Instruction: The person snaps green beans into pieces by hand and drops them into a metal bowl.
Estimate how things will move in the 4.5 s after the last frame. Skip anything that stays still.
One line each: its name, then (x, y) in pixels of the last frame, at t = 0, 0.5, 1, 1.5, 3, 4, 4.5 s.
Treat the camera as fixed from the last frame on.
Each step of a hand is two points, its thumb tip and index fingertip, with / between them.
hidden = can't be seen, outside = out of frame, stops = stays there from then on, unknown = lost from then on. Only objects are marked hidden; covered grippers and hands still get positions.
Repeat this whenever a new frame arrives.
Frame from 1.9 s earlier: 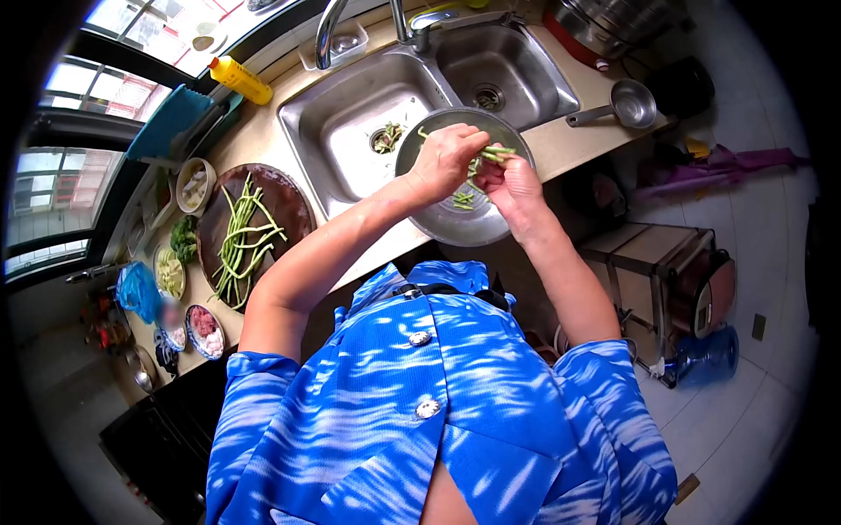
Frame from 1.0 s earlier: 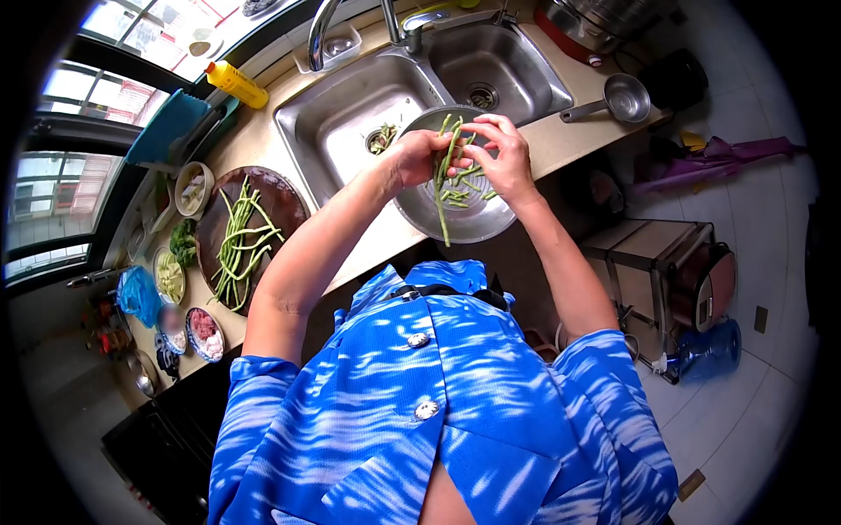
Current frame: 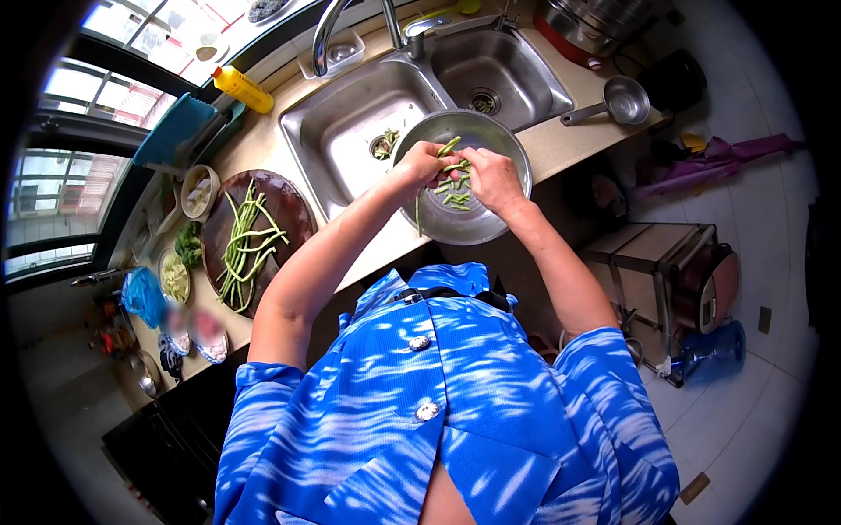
bunch of long green beans: (435, 163) (437, 163) (443, 165) (435, 157) (429, 140) (440, 153) (459, 139)
left hand: (459, 157)/(462, 163) (458, 156)/(461, 164) (463, 174)/(461, 178) (463, 151)/(467, 156) (455, 125)/(455, 138) (462, 139)/(472, 136) (475, 144)/(473, 146)
right hand: (472, 165)/(464, 158) (484, 165)/(471, 152) (469, 172)/(468, 168) (471, 163)/(468, 169) (482, 131)/(481, 145) (476, 153)/(472, 144) (482, 138)/(488, 145)

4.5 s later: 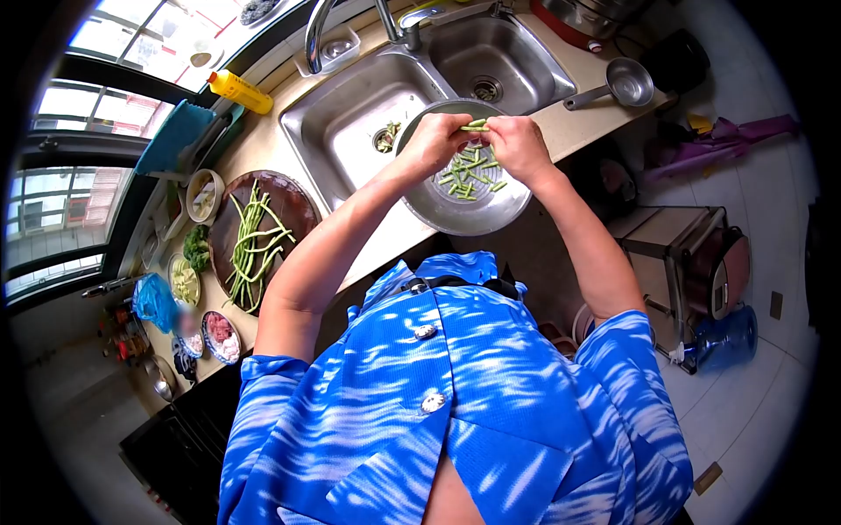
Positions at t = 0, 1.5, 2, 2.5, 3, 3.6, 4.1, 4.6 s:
bunch of long green beans: (460, 129) (445, 137) (450, 119) (435, 125) (439, 134) (428, 131) (434, 131) (451, 138)
left hand: (476, 133)/(474, 135) (467, 148)/(462, 140) (463, 122)/(462, 118) (451, 129)/(450, 120) (452, 141)/(453, 139) (447, 137)/(442, 137) (451, 138)/(446, 140) (460, 148)/(458, 143)
right hand: (483, 127)/(489, 134) (471, 135)/(468, 136) (473, 113)/(474, 128) (480, 173)/(481, 161) (477, 167)/(475, 165) (462, 164)/(461, 164) (476, 161)/(471, 160) (467, 133)/(464, 131)

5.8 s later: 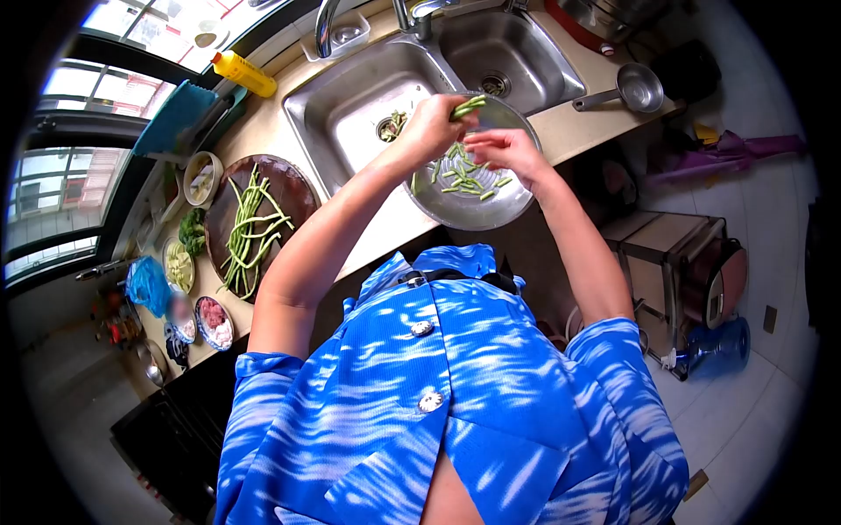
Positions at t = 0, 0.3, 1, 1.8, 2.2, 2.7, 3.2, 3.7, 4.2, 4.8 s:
bunch of long green beans: (457, 114) (446, 134) (447, 141) (446, 150) (448, 148) (450, 150) (439, 154) (453, 118) (443, 128) (447, 133)
left hand: (473, 120)/(474, 114) (481, 148)/(482, 134) (474, 157)/(470, 154) (465, 141)/(481, 153) (466, 142)/(478, 156) (472, 146)/(479, 157) (476, 143)/(473, 157) (473, 112)/(471, 109) (466, 116)/(470, 121) (466, 132)/(476, 133)
right hand: (476, 150)/(467, 142) (498, 123)/(494, 101) (481, 128)/(464, 112) (496, 112)/(490, 97) (486, 133)/(476, 103) (486, 137)/(476, 122) (474, 136)/(483, 135) (479, 90)/(477, 111) (484, 133)/(480, 129) (464, 119)/(466, 123)

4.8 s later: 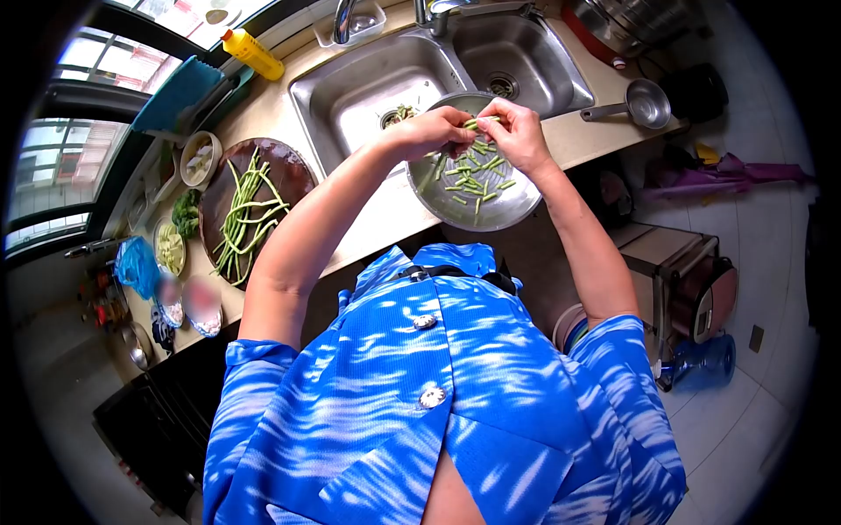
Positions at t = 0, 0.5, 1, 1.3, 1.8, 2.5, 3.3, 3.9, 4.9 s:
bunch of long green beans: (460, 131) (465, 127) (472, 127) (457, 136) (455, 154) (455, 150) (454, 131) (458, 151) (466, 119)
left hand: (479, 133)/(489, 134) (487, 120)/(485, 123) (482, 117)/(481, 115) (475, 93)/(485, 106) (462, 93)/(488, 137) (478, 142)/(477, 158) (462, 113)/(471, 127) (463, 109)/(484, 153) (470, 115)/(471, 114)
right hand: (479, 120)/(480, 123) (486, 112)/(493, 114) (492, 105)/(495, 121) (509, 113)/(502, 129) (485, 124)/(480, 118) (481, 139)/(483, 140) (497, 135)/(492, 148) (471, 148)/(482, 144) (507, 115)/(507, 131)

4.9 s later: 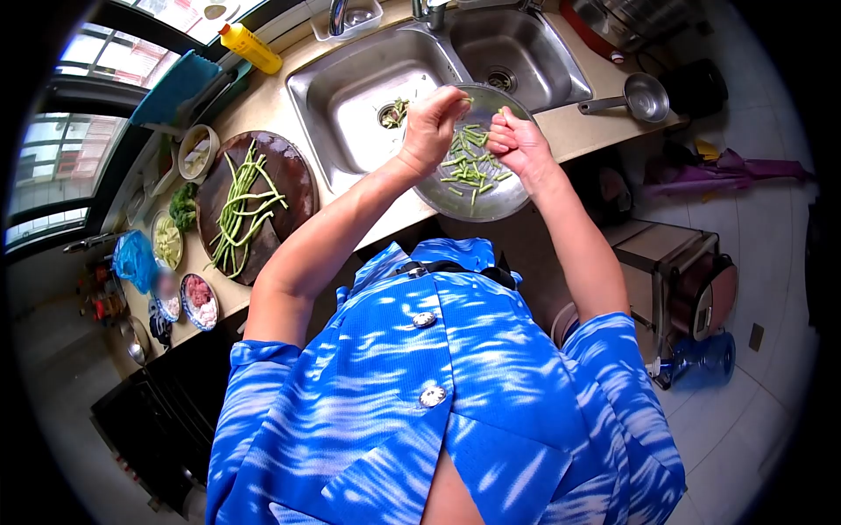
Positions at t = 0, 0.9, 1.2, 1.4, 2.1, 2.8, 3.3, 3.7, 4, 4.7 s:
bunch of long green beans: (460, 108) (449, 149) (454, 150) (461, 146) (461, 147) (461, 148) hidden hidden hidden hidden
single long green bean: hidden hidden hidden hidden hidden (254, 230) (254, 230) (254, 230) (254, 230) (242, 191)
left hand: (464, 104)/(465, 103) (453, 121)/(477, 131) (466, 144)/(467, 159) (472, 147)/(465, 163) (450, 112)/(475, 152) (455, 150)/(455, 147) (437, 167)/(425, 130) (284, 186)/(281, 185) (269, 200)/(267, 197) (231, 204)/(228, 199)
right hand: (502, 105)/(503, 121) (467, 136)/(467, 130) (475, 142)/(475, 141) (475, 145)/(478, 148) (476, 147)/(469, 136) (470, 139)/(465, 142) (485, 154)/(487, 139) (462, 164)/(460, 157) (401, 166)/(397, 164) (325, 180)/(325, 179)

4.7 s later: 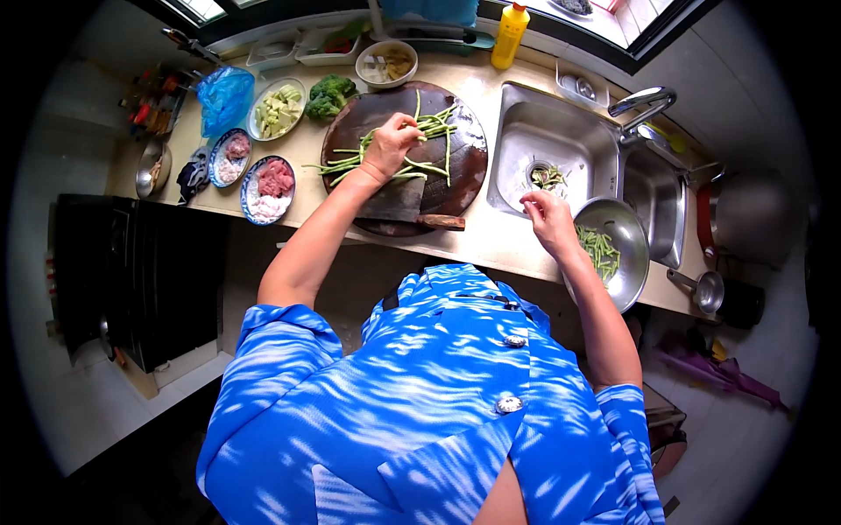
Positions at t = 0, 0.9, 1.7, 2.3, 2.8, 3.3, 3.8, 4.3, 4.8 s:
single long green bean: (411, 135) (492, 117) (585, 240) (573, 221) (624, 224) (601, 225) (596, 195) (605, 227) (606, 204)
left hand: (417, 142)/(421, 136) (521, 115)/(526, 97) (667, 230)/(663, 232) (640, 247)/(654, 225) (667, 244)/(676, 246) (647, 243)/(677, 231) (661, 246)/(669, 246) (646, 245)/(662, 235) (659, 254)/(660, 249)
right hand: (527, 203)/(525, 201) (534, 119)/(544, 120) (678, 250)/(669, 262) (645, 257)/(650, 257) (680, 260)/(674, 270) (651, 245)/(649, 248) (651, 248)/(642, 243) (655, 249)/(651, 250) (660, 243)/(651, 251)

